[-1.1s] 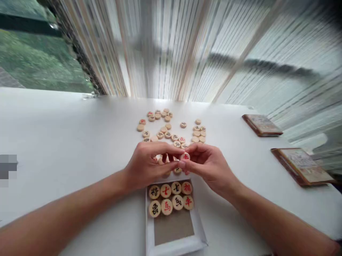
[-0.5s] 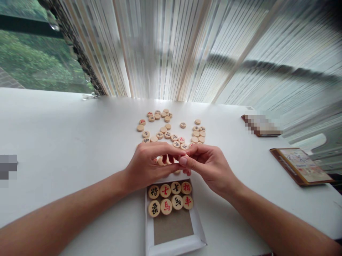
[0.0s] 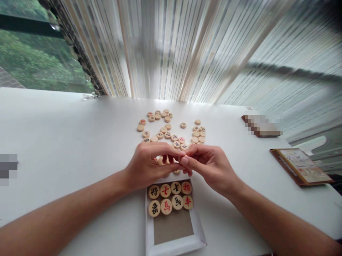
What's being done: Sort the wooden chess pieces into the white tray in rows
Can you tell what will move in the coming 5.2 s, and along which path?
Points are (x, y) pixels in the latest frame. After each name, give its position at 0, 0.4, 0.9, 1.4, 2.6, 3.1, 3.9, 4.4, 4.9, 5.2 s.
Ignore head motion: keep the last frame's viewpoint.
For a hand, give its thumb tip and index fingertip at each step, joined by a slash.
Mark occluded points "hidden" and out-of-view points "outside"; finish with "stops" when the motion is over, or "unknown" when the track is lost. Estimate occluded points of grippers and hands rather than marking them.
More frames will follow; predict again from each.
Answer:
wooden chess piece with red chariot character: (183, 159) (182, 160) (181, 157) (181, 150) (181, 154) (180, 152) (184, 159) stops
left hand: (186, 166)/(185, 160) (186, 168)/(185, 159) (184, 165)/(184, 154) (179, 157)/(183, 146) (179, 158)/(183, 152) (180, 156)/(180, 154) (183, 165)/(184, 157) (185, 167)/(184, 160) (184, 166)/(183, 154) (183, 166)/(183, 157)
right hand: (177, 168)/(181, 163) (179, 165)/(176, 159) (183, 158)/(175, 154) (181, 161)/(182, 147) (180, 161)/(177, 151) (180, 160)/(181, 152) (176, 171)/(181, 158) (181, 161)/(185, 164) (181, 167)/(182, 158) (176, 168)/(182, 163)

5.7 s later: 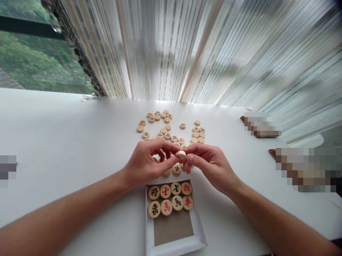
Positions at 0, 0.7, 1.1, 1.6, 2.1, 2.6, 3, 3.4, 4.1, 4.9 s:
wooden chess piece with red chariot character: (181, 155) (182, 161) (192, 169) (194, 201) (190, 202) stops
left hand: (182, 159)/(181, 154) (178, 161)/(182, 164) (165, 152)/(176, 153) (165, 151)/(176, 153) (165, 152)/(176, 153) (165, 152)/(176, 153) (164, 151)/(176, 153) (162, 149)/(173, 151) (137, 119)/(142, 114) (148, 131)/(153, 129)
right hand: (183, 155)/(179, 157) (179, 167)/(177, 160) (190, 177)/(192, 172) (197, 208)/(196, 206) (195, 209)/(190, 206) (191, 208)/(188, 209) (186, 170)/(188, 171) (198, 136)/(196, 135) (205, 130)/(203, 132) (200, 134)/(199, 138)

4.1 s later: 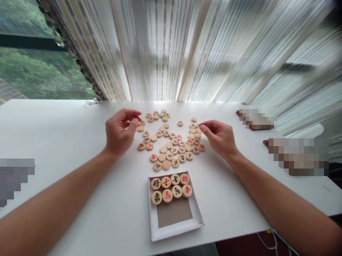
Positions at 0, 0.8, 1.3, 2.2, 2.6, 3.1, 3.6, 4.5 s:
wooden chess piece with black chariot character: (192, 127) (192, 127) (192, 127) (192, 127) (192, 127) (192, 127) (183, 129) (178, 127)
left hand: (137, 119)/(141, 115) (147, 130)/(152, 128) (147, 129)/(150, 125) (142, 123)/(144, 121) (143, 123)/(144, 120) (143, 123)/(145, 121) (143, 123)/(145, 121) (144, 125)/(149, 124)
right hand: (200, 126)/(198, 128) (195, 130)/(195, 134) (194, 132)/(195, 135) (208, 121)/(203, 122) (198, 124)/(197, 122) (191, 126)/(191, 126) (185, 129)/(187, 125) (179, 132)/(184, 128)

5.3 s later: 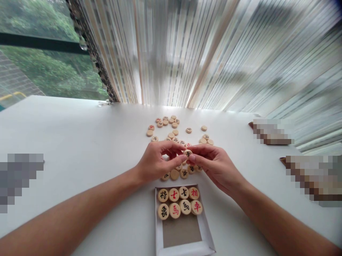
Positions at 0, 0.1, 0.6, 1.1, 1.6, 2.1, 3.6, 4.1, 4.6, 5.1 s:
wooden chess piece with black chariot character: (188, 154) (186, 153) (187, 152) (189, 155) (190, 153) (191, 152) (191, 156) stops
left hand: (188, 158)/(187, 152) (188, 159)/(187, 152) (187, 157)/(190, 154) (190, 161)/(190, 157) (188, 157)/(191, 151) (188, 159)/(190, 148) (189, 165)/(191, 154) stops
right hand: (188, 156)/(187, 149) (188, 157)/(186, 150) (189, 156)/(189, 153) (185, 164)/(189, 154) (189, 154)/(189, 152) (188, 155)/(187, 148) (188, 157)/(184, 158) (182, 171)/(185, 163) (183, 165)/(185, 163) (186, 162)/(183, 161)

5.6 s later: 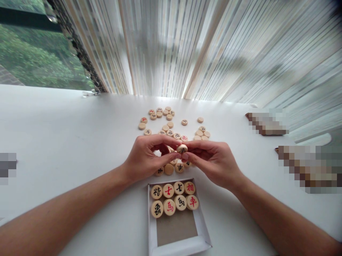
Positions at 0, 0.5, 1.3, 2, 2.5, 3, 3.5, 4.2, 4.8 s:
wooden chess piece with black chariot character: (182, 149) (182, 148) (182, 148) (182, 150) (183, 151) (186, 159) stops
left hand: (183, 157)/(183, 147) (182, 156)/(182, 144) (182, 156)/(182, 144) (183, 155)/(182, 148) (183, 161)/(185, 146) (182, 164)/(186, 157) stops
right hand: (182, 157)/(178, 146) (182, 156)/(181, 143) (182, 157)/(182, 142) (182, 154)/(178, 150) (182, 151)/(183, 164) (174, 168)/(185, 169) (183, 154)/(186, 170) (177, 161)/(186, 171) (178, 163)/(184, 169)

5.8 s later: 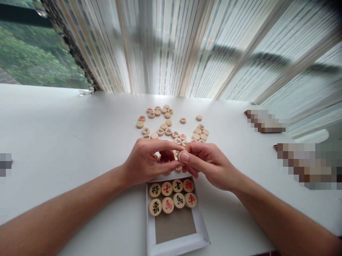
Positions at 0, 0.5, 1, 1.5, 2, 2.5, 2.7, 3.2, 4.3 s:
right hand: (179, 155)/(186, 169) (178, 155)/(184, 169) (179, 155)/(184, 169) (177, 155)/(183, 169) (178, 156)/(184, 169) (179, 159)/(185, 167) (177, 159)/(183, 168) (185, 163)/(185, 166) (181, 159)/(184, 165)

